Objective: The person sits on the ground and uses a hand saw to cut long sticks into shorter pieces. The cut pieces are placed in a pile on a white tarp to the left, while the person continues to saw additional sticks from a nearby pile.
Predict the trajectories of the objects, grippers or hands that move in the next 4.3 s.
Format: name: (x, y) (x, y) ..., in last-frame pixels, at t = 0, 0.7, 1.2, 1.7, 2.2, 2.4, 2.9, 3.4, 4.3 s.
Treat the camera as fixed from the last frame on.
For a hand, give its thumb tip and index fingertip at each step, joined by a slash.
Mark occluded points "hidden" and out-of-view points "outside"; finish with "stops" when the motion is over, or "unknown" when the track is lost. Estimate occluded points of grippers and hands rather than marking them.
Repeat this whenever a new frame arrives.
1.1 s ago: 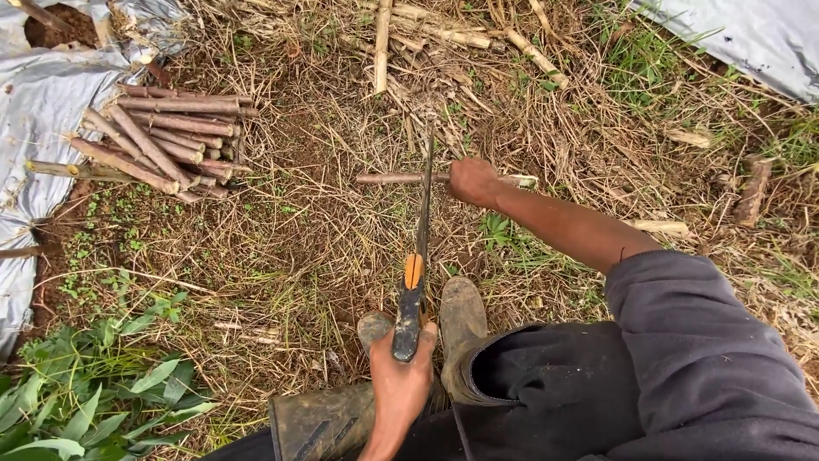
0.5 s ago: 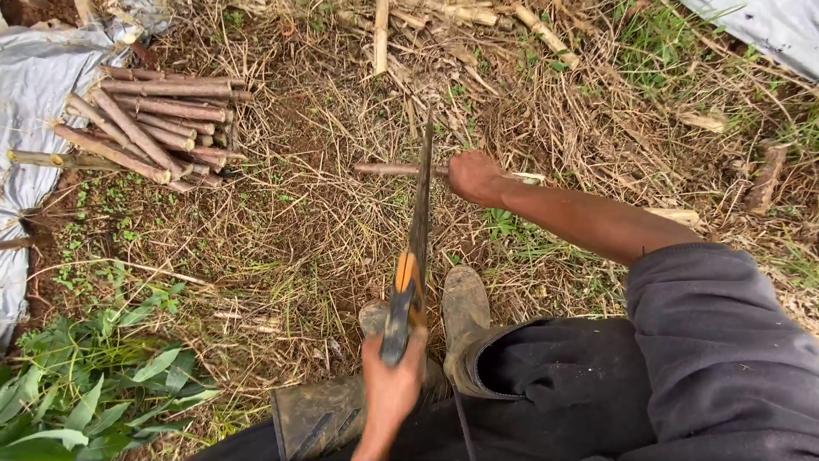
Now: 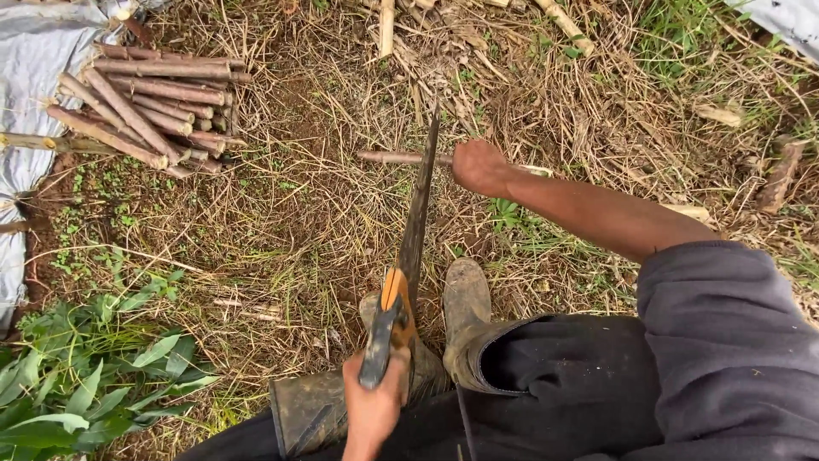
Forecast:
hand saw with orange and black handle: (409, 256) (423, 181) (422, 174) (422, 181) (414, 186) (415, 190) (423, 200) (419, 183) (414, 196)
brown wooden stick: (449, 161) (451, 153) (448, 154) (452, 163) (438, 157) (439, 159) (452, 169) (447, 152) (450, 143)
left hand: (403, 353)/(407, 371) (424, 257)/(424, 267) (424, 256)/(416, 256) (417, 256)/(414, 287) (419, 256)/(424, 259) (418, 258)/(417, 277) (422, 261)/(422, 257) (418, 247)/(416, 238) (422, 270)/(421, 272)
right hand: (464, 163)/(469, 180) (467, 166)/(476, 167) (463, 172)/(470, 173) (460, 183)/(474, 183) (457, 161)/(457, 176) (473, 170)/(435, 158) (474, 175)/(466, 181) (460, 151)/(462, 168) (447, 139)/(464, 154)

